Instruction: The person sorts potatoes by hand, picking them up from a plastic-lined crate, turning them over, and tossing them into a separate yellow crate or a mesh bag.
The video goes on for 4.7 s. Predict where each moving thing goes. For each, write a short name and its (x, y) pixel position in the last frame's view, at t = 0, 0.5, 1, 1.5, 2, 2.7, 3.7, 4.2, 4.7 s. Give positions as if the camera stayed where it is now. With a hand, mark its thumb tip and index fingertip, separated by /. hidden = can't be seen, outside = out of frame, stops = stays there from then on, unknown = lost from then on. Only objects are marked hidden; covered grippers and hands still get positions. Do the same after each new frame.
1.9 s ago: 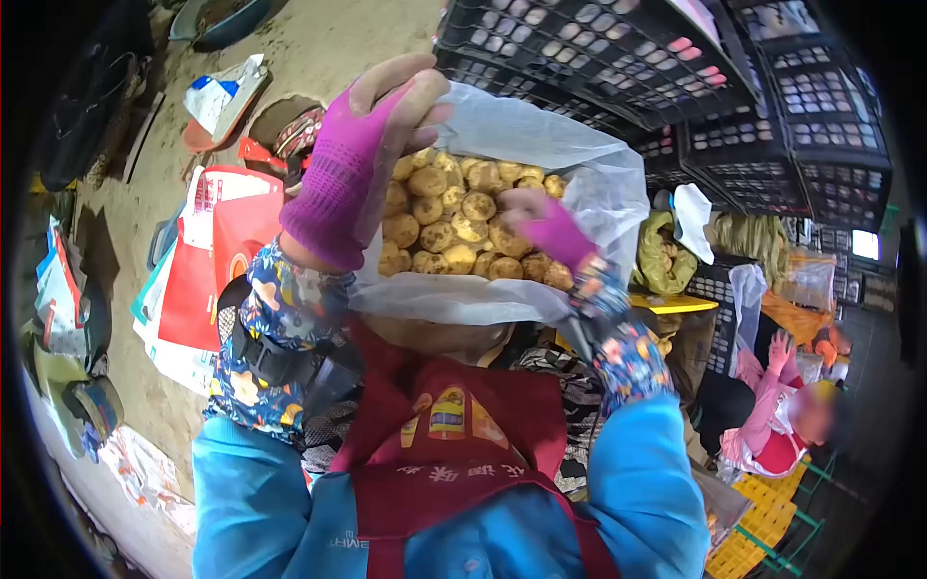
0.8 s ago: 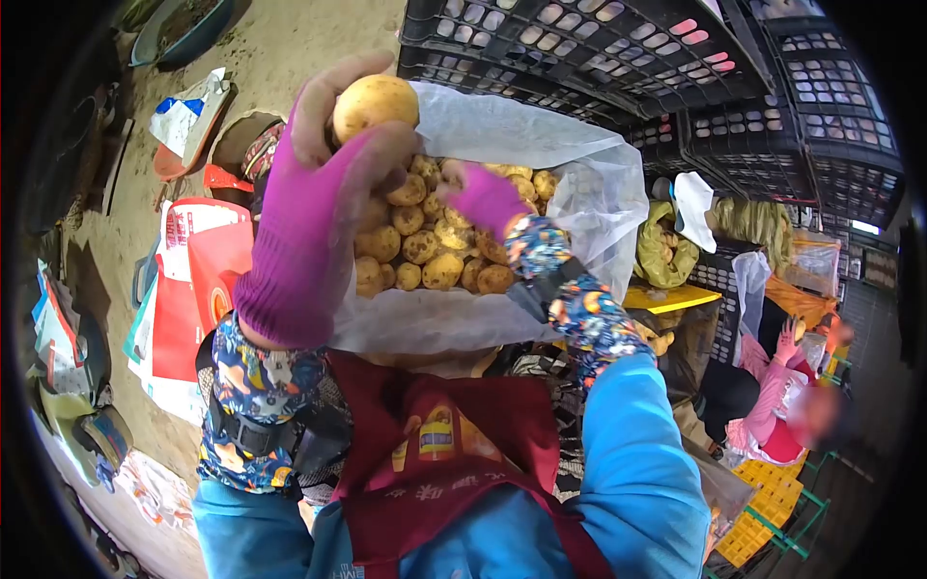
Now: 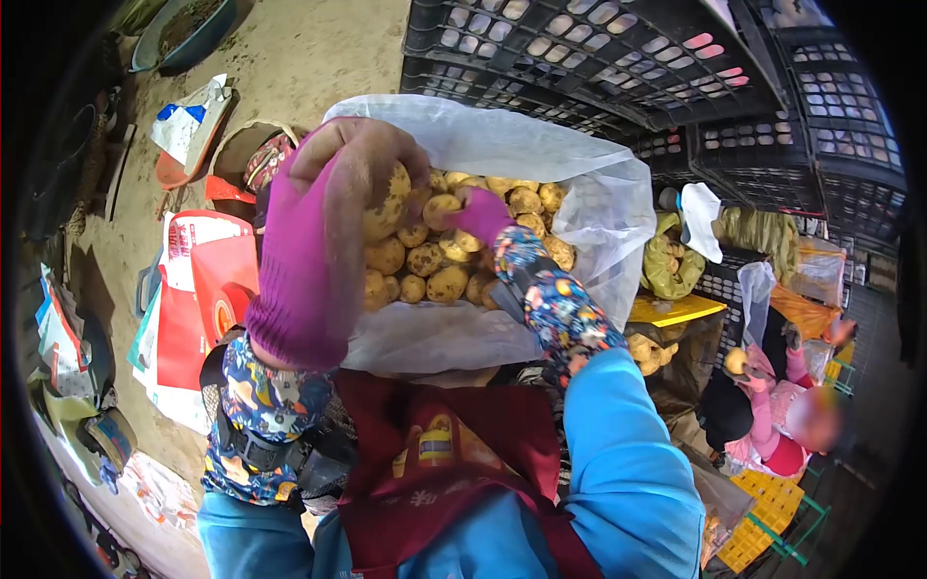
mud-patched yellow potato: (382, 200) (490, 328) (481, 347) (489, 355) hidden hidden (337, 218) hidden hidden
oval yellow potato: (442, 211) (542, 253) (540, 280) (557, 302) (545, 293) (651, 330) hidden hidden hidden
small yellow potato: hidden hidden hidden hidden hidden hidden (434, 211) (528, 254) (534, 272)
left hand: (378, 136)/(409, 161) (548, 284)/(554, 255) (531, 310)/(541, 306) (547, 319)/(553, 310) (534, 317)/(546, 262) (527, 320)/(557, 272) (314, 166)/(357, 123) (534, 303)/(538, 230) (542, 346)/(548, 245)
right hand: (440, 220)/(456, 207) (562, 248)/(553, 217) (582, 274)/(565, 252) (581, 278)/(588, 233) (536, 298)/(560, 244) (681, 324)/(660, 309) (423, 231)/(430, 202) (533, 268)/(549, 211) (541, 268)/(532, 232)

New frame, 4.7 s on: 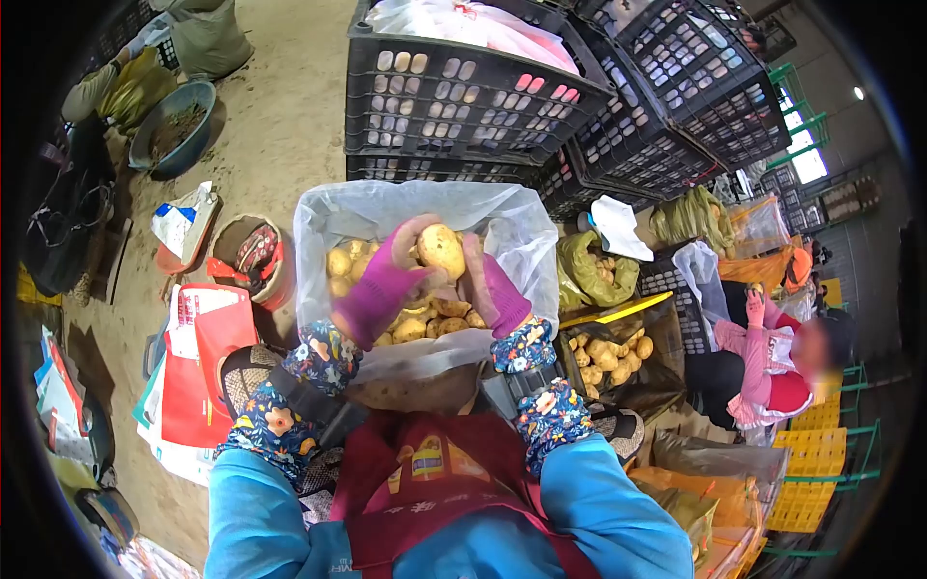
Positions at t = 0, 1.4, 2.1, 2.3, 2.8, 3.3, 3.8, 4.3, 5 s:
mud-patched yellow potato: hidden (415, 279) (301, 228) (302, 221) (402, 290) (403, 305) (403, 302) (417, 308) (333, 239)
small yellow potato: (440, 252) (574, 324) hidden hidden hidden hidden hidden hidden hidden
large oblong yellow potato: hidden hidden hidden (377, 259) (431, 236) (438, 264) (440, 261) (446, 267) hidden
left hand: (444, 275)/(437, 225) (428, 263)/(435, 234) (270, 189)/(300, 186) (294, 177)/(304, 171) (434, 261)/(437, 228) (436, 271)/(440, 266) (442, 267)/(442, 267) (431, 260)/(444, 280) (316, 188)/(343, 194)
right hand: (448, 255)/(442, 241) (574, 320)/(578, 309) (353, 264)/(360, 261) (357, 261)/(361, 263) (441, 220)/(448, 224) (462, 243)/(464, 251) (462, 245)/(466, 236) (456, 254)/(464, 236) (610, 308)/(611, 306)

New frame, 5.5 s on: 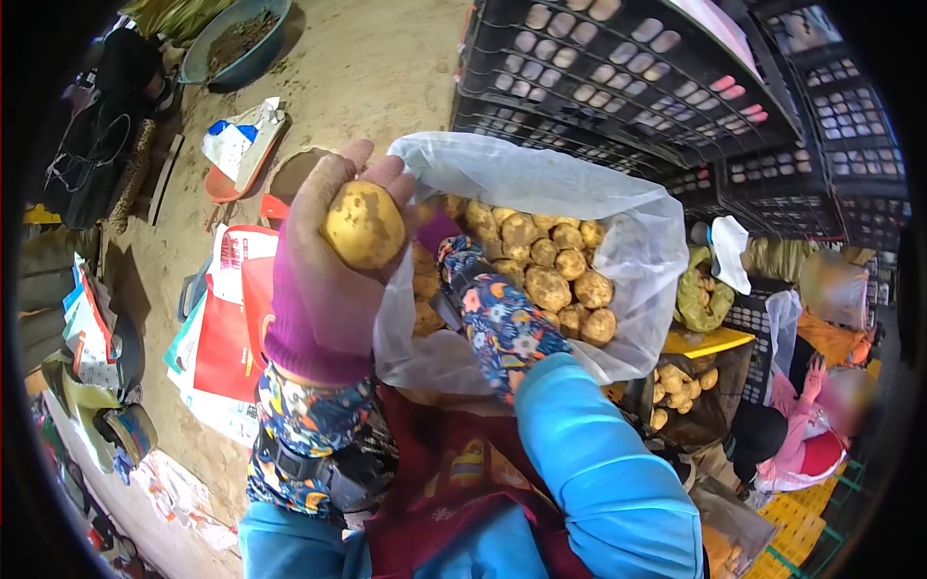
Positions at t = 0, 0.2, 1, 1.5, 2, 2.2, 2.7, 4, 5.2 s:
mud-patched yellow potato: (364, 226) (366, 220) hidden hidden hidden (540, 368) (392, 236) hidden hidden
yellow potato: hidden (438, 222) (613, 325) (556, 298) (672, 355) (691, 400) hidden hidden hidden
large yellow potato: hidden hidden hidden hidden hidden hidden hidden (563, 297) (561, 332)
left hand: (377, 191)/(372, 160) (338, 156)/(372, 153) (616, 355)/(620, 294) (556, 333)/(569, 263) (581, 344)/(595, 270) (593, 341)/(589, 256) (411, 227)/(402, 159) (574, 349)/(579, 280) (565, 369)/(568, 295)
right hand: (421, 232)/(435, 214) (440, 223)/(441, 216) (641, 364)/(619, 293) (582, 277)/(584, 253) (694, 353)/(686, 331) (692, 391)/(706, 391) (484, 271)/(484, 250) (584, 299)/(581, 281) (581, 338)/(578, 299)

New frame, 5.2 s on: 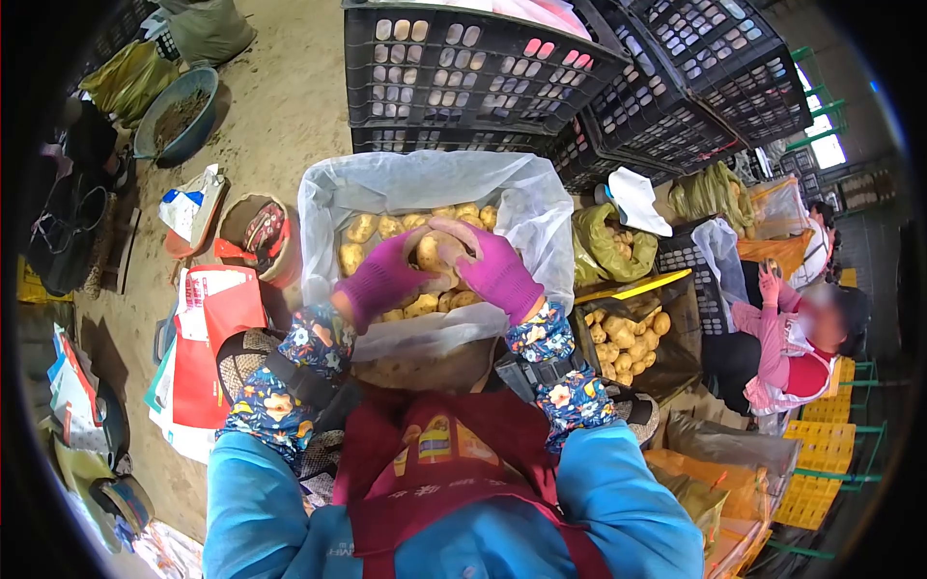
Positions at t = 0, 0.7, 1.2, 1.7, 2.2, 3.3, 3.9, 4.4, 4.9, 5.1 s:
mud-patched yellow potato: hidden hidden hidden hidden hidden hidden (407, 277) (426, 295) (306, 213) (290, 204)
large yellow potato: (433, 252) (438, 250) (442, 244) (447, 254) (459, 247) (464, 239) (458, 241) (492, 267) hidden hidden
left hand: (446, 281)/(437, 229) (448, 279)/(447, 225) (444, 274)/(442, 215) (445, 281)/(445, 225) (440, 255)/(443, 243) (436, 249)/(444, 246) (434, 248)/(438, 241) (451, 261)/(461, 251) (302, 187)/(314, 166) (295, 180)/(296, 160)
right hand: (444, 247)/(437, 223) (449, 249)/(435, 228) (468, 236)/(446, 212) (469, 228)/(466, 202) (457, 237)/(465, 211) (452, 238)/(468, 207) (494, 226)/(462, 232) (520, 243)/(498, 228) (594, 255)/(588, 246) (394, 248)/(398, 236)

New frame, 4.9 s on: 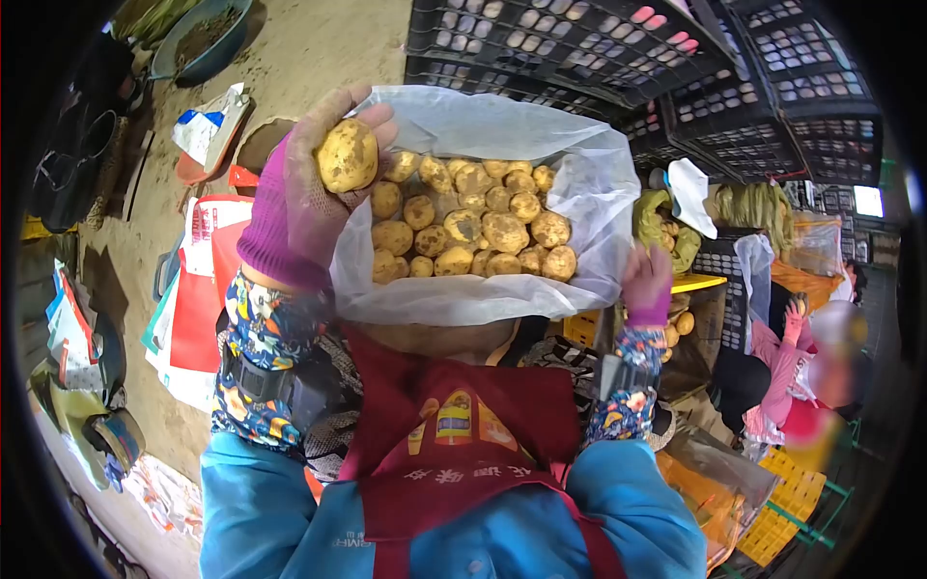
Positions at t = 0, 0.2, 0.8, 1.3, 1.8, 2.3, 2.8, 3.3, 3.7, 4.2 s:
mud-patched yellow potato: (348, 156) (327, 142) (354, 142) hidden hidden hidden (479, 239) (361, 151) (343, 129) (439, 194)
oval yellow potato: hidden hidden (438, 207) (512, 195) (502, 202) (529, 214) (659, 318) hidden hidden hidden
left hand: (349, 121)/(366, 95) (338, 110)/(341, 84) (341, 94)/(362, 86) (510, 227)/(515, 178) (495, 230)/(497, 179) (521, 231)/(529, 200) (502, 221)/(520, 182) (374, 129)/(375, 82) (347, 107)/(352, 66) (445, 139)/(450, 134)
right hand: (654, 251)/(647, 238) (440, 200)/(445, 185) (431, 226)/(431, 189) (526, 200)/(536, 158) (527, 184)/(519, 169) (560, 200)/(542, 194) (669, 308)/(676, 303) (416, 234)/(406, 214) (377, 228)/(373, 215) (481, 193)/(530, 123)

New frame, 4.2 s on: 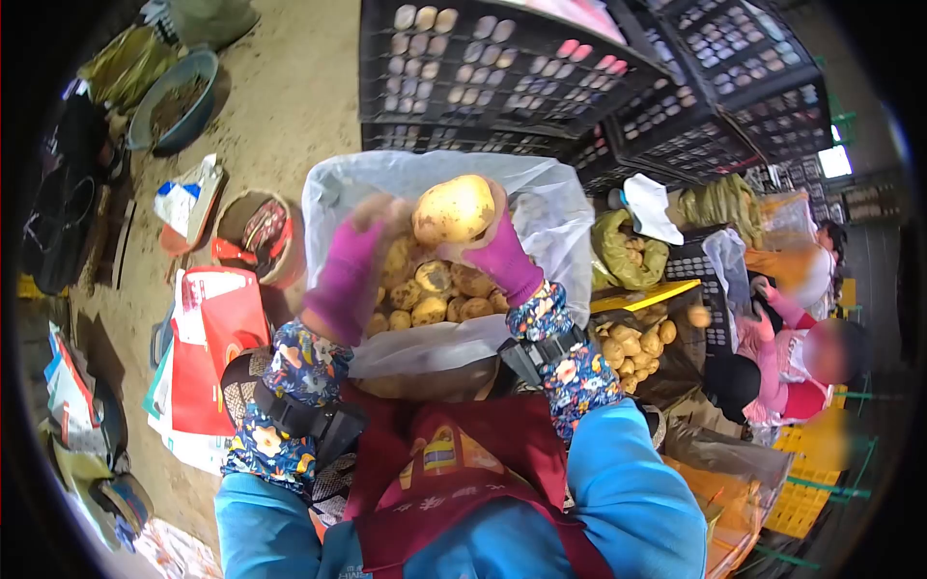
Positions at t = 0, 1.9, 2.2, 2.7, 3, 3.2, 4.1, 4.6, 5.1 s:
mud-patched yellow potato: (395, 258) (424, 263) (341, 238) (316, 215) (324, 223) (365, 230) (311, 237) (294, 226) (316, 223)
large oblong yellow potato: (453, 211) (629, 323) hidden hidden hidden hidden hidden hidden hidden
round speckled potato: (371, 292) (371, 292) (371, 292) (387, 265) (400, 243) (484, 249) hidden hidden hidden
left hand: (392, 210)/(399, 201) (436, 255)/(449, 207) (348, 220)/(348, 177) (325, 197)/(318, 156) (339, 213)/(324, 159) (372, 210)/(374, 172) (325, 223)/(310, 175) (300, 197)/(295, 167) (336, 210)/(315, 160)
right hand: (433, 251)/(470, 179) (609, 313)/(622, 307) (607, 296)/(608, 286) (370, 297)/(357, 276) (401, 271)/(397, 219) (492, 281)/(483, 222) (381, 303)/(373, 282) (377, 305)/(364, 292) (392, 328)/(390, 323)

